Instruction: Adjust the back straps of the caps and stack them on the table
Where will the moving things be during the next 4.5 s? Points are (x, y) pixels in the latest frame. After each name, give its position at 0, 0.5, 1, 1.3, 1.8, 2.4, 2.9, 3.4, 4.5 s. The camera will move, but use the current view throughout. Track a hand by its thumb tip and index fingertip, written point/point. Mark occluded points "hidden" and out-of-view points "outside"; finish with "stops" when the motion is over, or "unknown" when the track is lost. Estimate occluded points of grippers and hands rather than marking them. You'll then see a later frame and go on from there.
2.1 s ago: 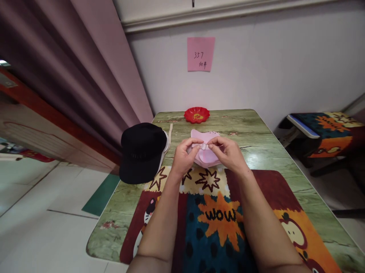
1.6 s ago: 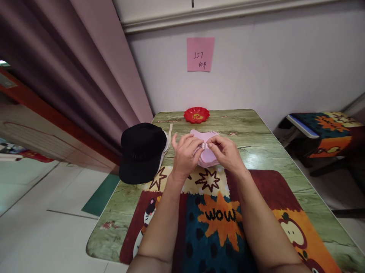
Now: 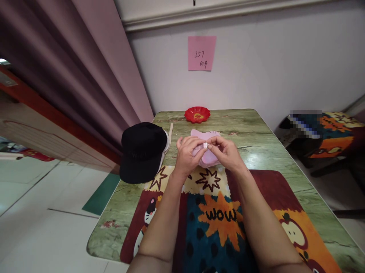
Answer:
left hand: (205, 149)/(206, 144) (203, 146)/(200, 142) (199, 148)/(196, 149) (198, 148)/(196, 150) (199, 147)/(200, 141) (202, 150)/(201, 151) (198, 146)/(199, 147) (184, 155)/(193, 142) (191, 148)/(188, 149)
right hand: (208, 147)/(206, 144) (205, 148)/(204, 142) (205, 149)/(204, 142) (202, 150)/(202, 144) (202, 149)/(200, 144) (207, 148)/(208, 152) (212, 143)/(208, 145) (233, 152)/(223, 142) (221, 148)/(226, 146)

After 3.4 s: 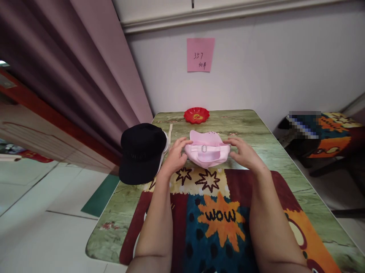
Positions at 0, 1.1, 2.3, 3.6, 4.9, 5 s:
pink baseball cap: (206, 150) (206, 152) (203, 163) (250, 139) (254, 139) (254, 139)
left hand: (183, 155)/(192, 143) (190, 149)/(188, 149) (172, 139)/(186, 133) (193, 146)/(197, 145) (153, 140)/(124, 134) (152, 142)/(126, 136)
right hand: (232, 153)/(223, 143) (220, 149)/(225, 147) unknown

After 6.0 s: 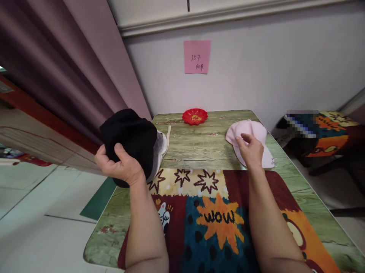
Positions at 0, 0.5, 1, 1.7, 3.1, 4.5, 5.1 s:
black baseball cap: (130, 146) (190, 141) (205, 136) (205, 146) (204, 152) stops
left hand: (117, 146)/(112, 145) (176, 137)/(172, 135) (186, 143)/(182, 139) (181, 152)/(186, 150) (195, 147)/(197, 146) (201, 149)/(202, 148) (205, 150)/(205, 147)
right hand: (238, 137)/(241, 135) (227, 134)/(217, 134) (232, 132)/(230, 125) (220, 142)/(225, 147) (209, 156)/(213, 152) (202, 148)/(201, 147) (206, 145)/(207, 151)

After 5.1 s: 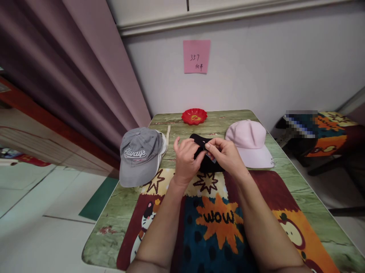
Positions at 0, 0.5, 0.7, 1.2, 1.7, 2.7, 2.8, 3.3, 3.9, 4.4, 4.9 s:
left hand: (204, 150)/(204, 147) (205, 150)/(205, 147) (205, 149)/(205, 148) (201, 146)/(200, 141) (203, 147)/(201, 140) (204, 148)/(202, 140) (204, 148)/(202, 140) (203, 150)/(203, 141) (206, 154)/(207, 146) (201, 147)/(198, 150) (193, 146)/(191, 151)
right hand: (205, 145)/(207, 151) (206, 143)/(207, 150) (206, 143)/(206, 149) (214, 140)/(213, 138) (212, 139)/(212, 145) (209, 142)/(213, 151) (209, 143)/(212, 151) (210, 144)/(212, 151) (206, 145)/(208, 152) (203, 148)/(203, 145) (202, 154)/(203, 148)

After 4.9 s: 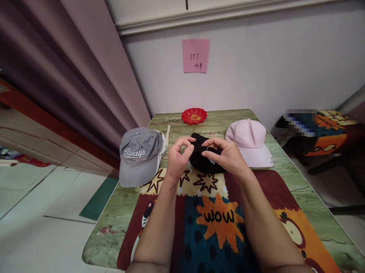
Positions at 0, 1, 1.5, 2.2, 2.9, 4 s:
left hand: (193, 146)/(191, 151) (194, 148)/(193, 148) (201, 148)/(201, 153) (207, 156)/(206, 146) (209, 153)/(208, 148) (216, 155)/(209, 151)
right hand: (202, 153)/(203, 148) (216, 146)/(211, 145) (204, 151)/(203, 148) (207, 148)/(207, 151) (211, 140)/(214, 147) (212, 140)/(215, 146)

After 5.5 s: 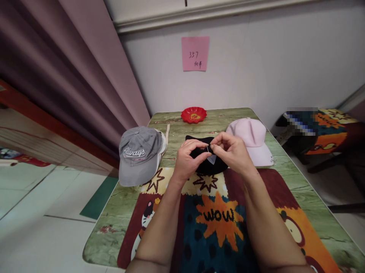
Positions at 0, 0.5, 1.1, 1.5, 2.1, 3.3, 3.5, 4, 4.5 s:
left hand: (212, 153)/(208, 148) (212, 154)/(208, 148) (212, 155)/(210, 149) (212, 155)/(208, 149) (209, 153)/(206, 147) (201, 147)/(200, 148) (200, 146)/(200, 148) (197, 148)/(200, 151) (195, 148)/(198, 150)
right hand: (211, 146)/(212, 147) (212, 149)/(211, 150) (214, 151)/(211, 149) (216, 152)/(211, 151) (211, 146)/(210, 142) (202, 154)/(200, 146) (203, 152)/(201, 145) (206, 150)/(202, 146) (206, 151)/(202, 146)

